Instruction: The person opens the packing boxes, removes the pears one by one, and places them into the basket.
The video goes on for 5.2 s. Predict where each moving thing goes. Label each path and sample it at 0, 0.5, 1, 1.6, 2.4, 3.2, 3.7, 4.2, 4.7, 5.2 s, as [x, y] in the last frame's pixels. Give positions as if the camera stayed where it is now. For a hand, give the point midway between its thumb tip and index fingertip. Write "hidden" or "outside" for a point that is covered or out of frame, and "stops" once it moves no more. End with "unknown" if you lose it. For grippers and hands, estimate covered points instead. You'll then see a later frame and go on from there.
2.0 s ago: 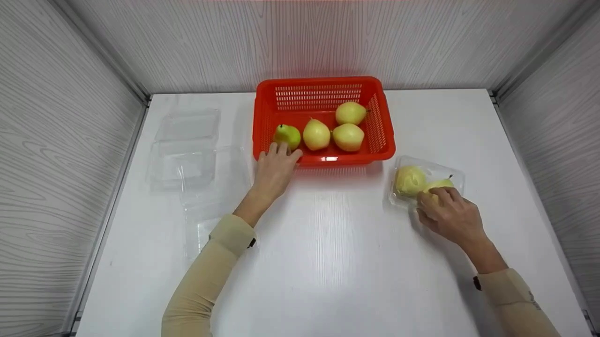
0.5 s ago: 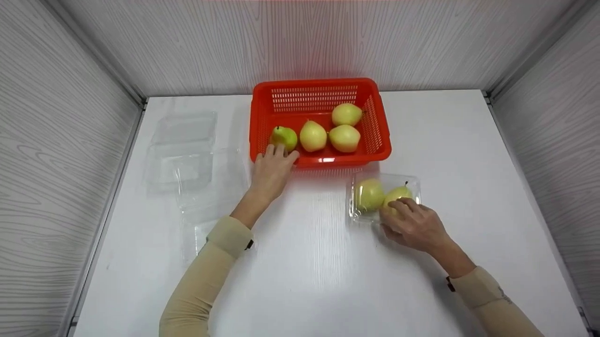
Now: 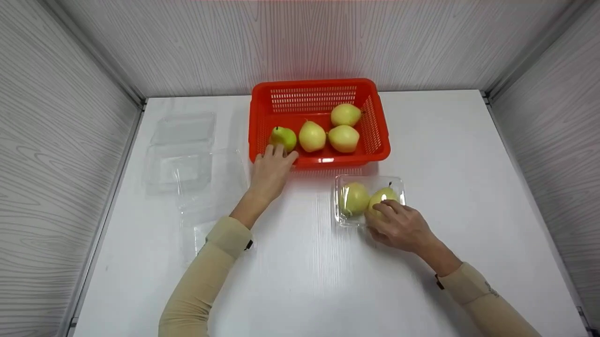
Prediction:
clear plastic clamshell box: [369, 200] [357, 204] [350, 206] [346, 208] stops
yellow pear: [353, 198] [341, 203] [334, 203] [331, 205] stops
left hand: [291, 158] [292, 158] [291, 158] [291, 158] [293, 167] [298, 186] [294, 200] [305, 211] stops
right hand: [364, 213] [352, 217] [345, 219] [340, 220] stops

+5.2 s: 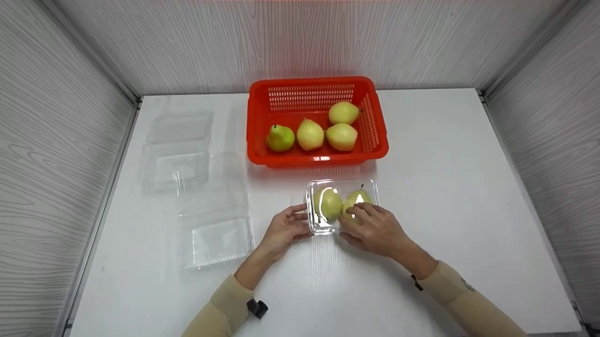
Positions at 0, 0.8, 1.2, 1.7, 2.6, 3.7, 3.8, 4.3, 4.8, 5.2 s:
right hand: [336, 220] [325, 221] [319, 226] [317, 225] [311, 227] [314, 223] [314, 222] [323, 221] [337, 220] [345, 220]

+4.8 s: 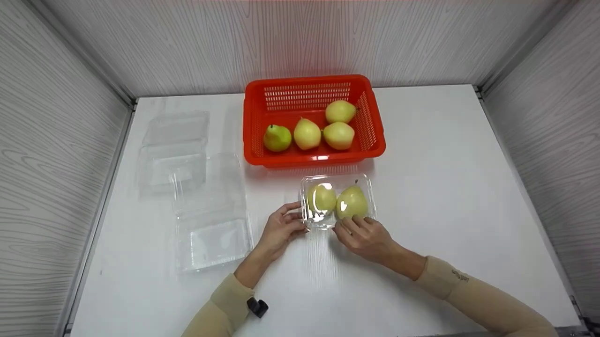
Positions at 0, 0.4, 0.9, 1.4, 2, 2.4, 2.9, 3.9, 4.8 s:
left hand: [301, 210] [301, 209] [301, 208] [301, 207] [299, 214] [311, 226] [329, 228] [350, 223] [350, 222]
right hand: [335, 219] [343, 219] [354, 219] [360, 217] [366, 214] stops

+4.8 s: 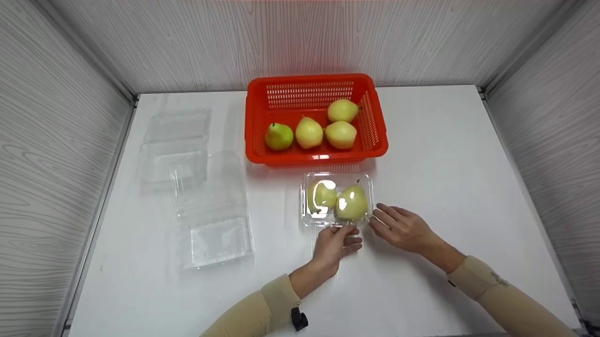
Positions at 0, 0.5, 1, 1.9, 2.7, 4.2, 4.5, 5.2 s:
left hand: [351, 222] [350, 223] [349, 223] [341, 221] [314, 218] [298, 201] [299, 201] [297, 206]
right hand: [367, 215] [368, 215] [367, 211] [368, 204] [370, 198] [373, 181] [374, 178] [373, 172]

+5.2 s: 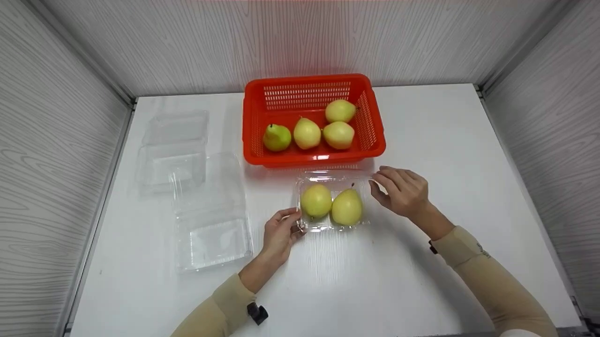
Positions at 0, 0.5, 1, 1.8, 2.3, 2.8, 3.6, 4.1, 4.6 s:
left hand: [296, 207] [295, 213] [294, 218] [294, 223] stops
right hand: [370, 172] [367, 163] [364, 156] [360, 144] [359, 140] [357, 138] [368, 149] [380, 160] [372, 180]

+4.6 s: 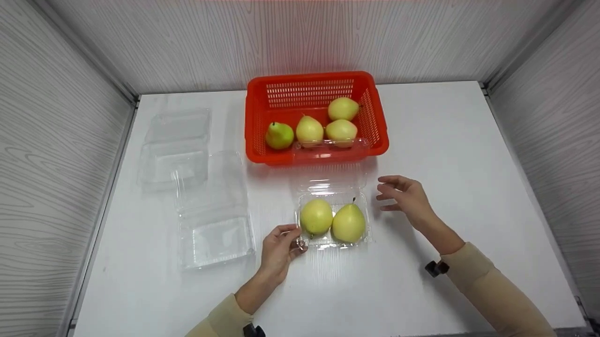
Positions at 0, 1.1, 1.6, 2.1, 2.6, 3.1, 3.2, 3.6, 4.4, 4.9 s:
left hand: [296, 223] [296, 224] [288, 214] [293, 200] [308, 198] [318, 207] [319, 208] [322, 213] [326, 216] [325, 220]
right hand: [375, 179] [361, 197] stops

